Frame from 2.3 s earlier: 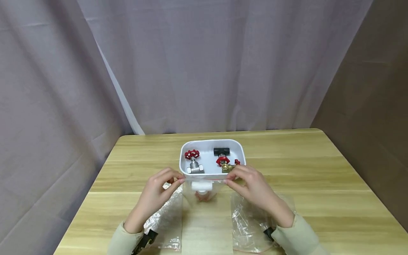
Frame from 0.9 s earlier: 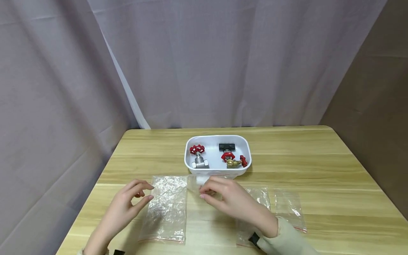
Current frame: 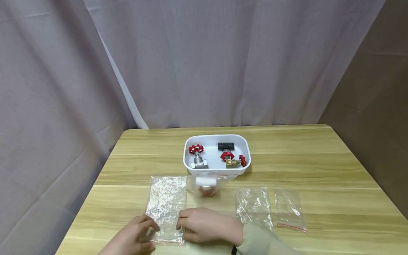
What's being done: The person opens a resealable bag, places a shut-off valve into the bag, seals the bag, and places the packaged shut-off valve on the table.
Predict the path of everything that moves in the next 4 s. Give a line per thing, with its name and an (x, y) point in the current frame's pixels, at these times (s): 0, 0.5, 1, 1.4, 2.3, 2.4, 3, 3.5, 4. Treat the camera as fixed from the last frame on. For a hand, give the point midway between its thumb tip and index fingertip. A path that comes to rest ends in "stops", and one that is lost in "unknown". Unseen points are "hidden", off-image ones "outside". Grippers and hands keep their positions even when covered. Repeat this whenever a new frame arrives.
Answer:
clear resealable bag with red zip line: (166, 208) (166, 206) (167, 203) (167, 194) (162, 187) (162, 187) (165, 186) (162, 181) (162, 179)
left hand: (165, 237) (166, 235) (166, 228) (168, 209) (164, 182) (166, 183) (168, 183) (154, 168) (156, 166)
right hand: (188, 232) (187, 241) (187, 229) (183, 201) (173, 190) (172, 190) (174, 196) (177, 207) (178, 206)

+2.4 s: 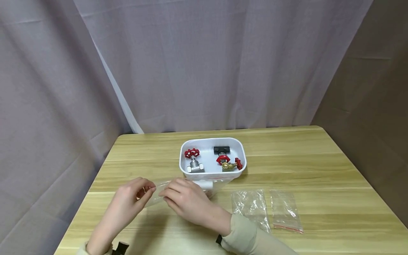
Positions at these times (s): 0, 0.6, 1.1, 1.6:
clear resealable bag with red zip line: (159, 194) (162, 193) (159, 188) (159, 186)
left hand: (162, 188) (165, 189) (150, 174) (152, 172)
right hand: (169, 196) (172, 201) (174, 212) (175, 212)

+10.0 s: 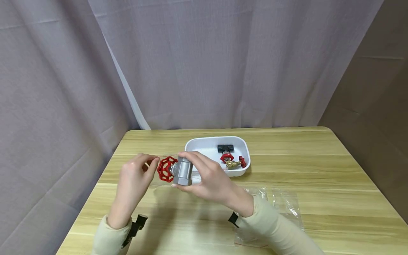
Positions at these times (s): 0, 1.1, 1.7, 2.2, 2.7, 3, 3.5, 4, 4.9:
clear resealable bag with red zip line: (164, 176) (176, 178) (179, 179) (179, 179) (179, 180) (179, 180) (178, 180) (177, 181) (172, 192)
silver shut-off valve with red handwheel: (177, 171) (182, 175) (183, 177) (183, 180) (179, 186) (180, 185) (179, 186) (178, 188) (172, 197)
left hand: (166, 159) (182, 162) (184, 162) (183, 160) (181, 159) (180, 159) (181, 159) (178, 164) (168, 169)
right hand: (184, 170) (182, 174) (185, 171) (186, 172) (186, 184) (185, 184) (185, 182) (190, 176) (189, 174)

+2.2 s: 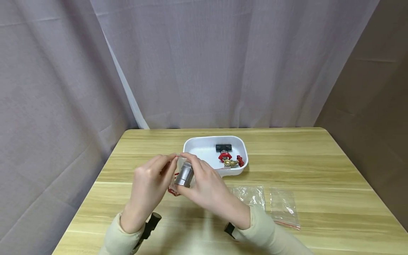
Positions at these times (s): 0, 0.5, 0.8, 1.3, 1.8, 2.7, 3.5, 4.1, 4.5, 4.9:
clear resealable bag with red zip line: (178, 176) (178, 177) (178, 177) (177, 177) (176, 179) (171, 189) (172, 183) (174, 185) (172, 188) (171, 187)
silver shut-off valve with red handwheel: (182, 178) (178, 183) (179, 183) (178, 184) (177, 185) (171, 194) (173, 187) (173, 189) (170, 191) (169, 191)
left hand: (183, 158) (180, 156) (180, 156) (180, 156) (177, 162) (168, 167) (173, 161) (178, 166) (173, 177) (169, 181)
right hand: (185, 170) (185, 181) (184, 181) (184, 179) (189, 173) (188, 171) (189, 169) (193, 167) (192, 168) (197, 163)

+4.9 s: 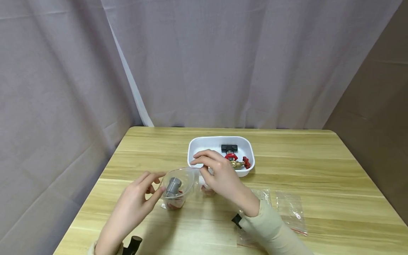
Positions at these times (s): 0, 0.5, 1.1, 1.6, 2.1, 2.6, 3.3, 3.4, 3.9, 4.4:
left hand: (174, 181) (168, 191) (159, 189) (157, 188) (156, 189) (157, 192) (156, 192) (156, 192) (156, 194) (166, 190)
right hand: (203, 164) (199, 177) (201, 178) (197, 178) (198, 179) (197, 181) (197, 179) (197, 179) (199, 181) (196, 182)

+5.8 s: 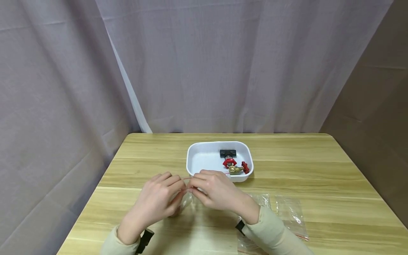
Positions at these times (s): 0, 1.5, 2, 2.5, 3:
clear resealable bag with red zip line: (184, 199) (177, 199) (175, 199) stops
left hand: (192, 190) (175, 199) (169, 200) (164, 201) (161, 200)

